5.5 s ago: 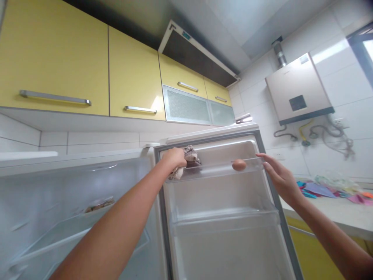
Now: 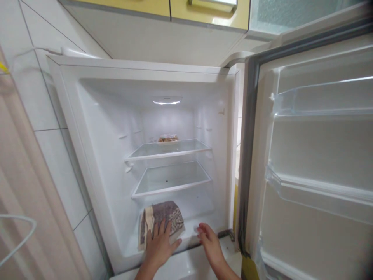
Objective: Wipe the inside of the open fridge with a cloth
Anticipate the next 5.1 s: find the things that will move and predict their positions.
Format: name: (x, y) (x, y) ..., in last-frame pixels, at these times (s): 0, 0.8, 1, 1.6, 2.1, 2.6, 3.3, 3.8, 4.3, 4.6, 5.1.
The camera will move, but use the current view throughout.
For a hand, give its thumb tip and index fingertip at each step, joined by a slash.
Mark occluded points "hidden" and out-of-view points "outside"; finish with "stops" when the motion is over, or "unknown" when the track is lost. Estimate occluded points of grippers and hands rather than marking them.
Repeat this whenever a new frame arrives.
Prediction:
brown and cream patterned cloth: (161, 223) (162, 226) (173, 224) (182, 226) (156, 209) (158, 196) (169, 229) (153, 228) (203, 220) (184, 226) (158, 207)
left hand: (176, 236)/(169, 221) (150, 240)/(151, 232) (147, 233)/(150, 227) (149, 225)/(151, 224) (148, 229)/(151, 219) (148, 234)/(151, 225) (153, 236)/(158, 228) (145, 244)/(149, 230) (152, 239)/(153, 229) (151, 232)/(156, 224) (149, 228)/(149, 215)
right hand: (199, 229)/(197, 227) (151, 229)/(155, 218) (161, 225)/(166, 215) (170, 233)/(172, 219) (142, 212)/(145, 204) (147, 200)/(149, 194) (154, 248)/(157, 228) (137, 248)/(137, 231) (192, 220)/(195, 211) (170, 237)/(172, 221) (145, 222)/(144, 207)

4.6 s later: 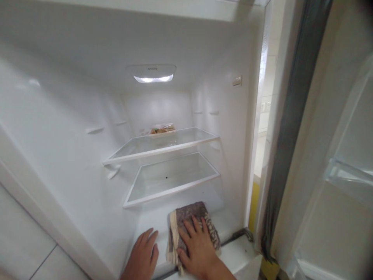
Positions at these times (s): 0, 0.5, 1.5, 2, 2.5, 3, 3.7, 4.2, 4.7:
brown and cream patterned cloth: (193, 234) (159, 211) (201, 197) (222, 247) (208, 208) (199, 187) (200, 190) (215, 229) (193, 218)
left hand: (154, 245)/(158, 233) (151, 238)/(149, 223) (148, 240)/(150, 231) (148, 238)/(150, 229) (149, 238)/(150, 230) (148, 241)/(151, 232) (147, 242)/(151, 232) (148, 239)/(151, 230) (150, 237)/(151, 229)
right hand: (177, 252)/(177, 229) (144, 231)/(143, 213) (193, 202)/(196, 196) (213, 266)/(209, 239) (196, 209)/(199, 196) (192, 189)/(191, 181) (192, 190)/(192, 184) (205, 233)/(204, 216) (179, 222)/(183, 206)

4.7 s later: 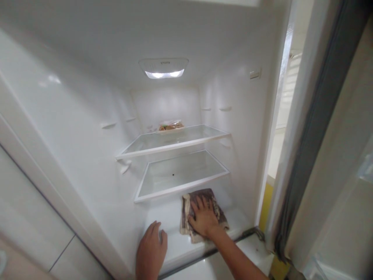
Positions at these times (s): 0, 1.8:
left hand: (160, 230)/(160, 223) (164, 246)/(168, 225)

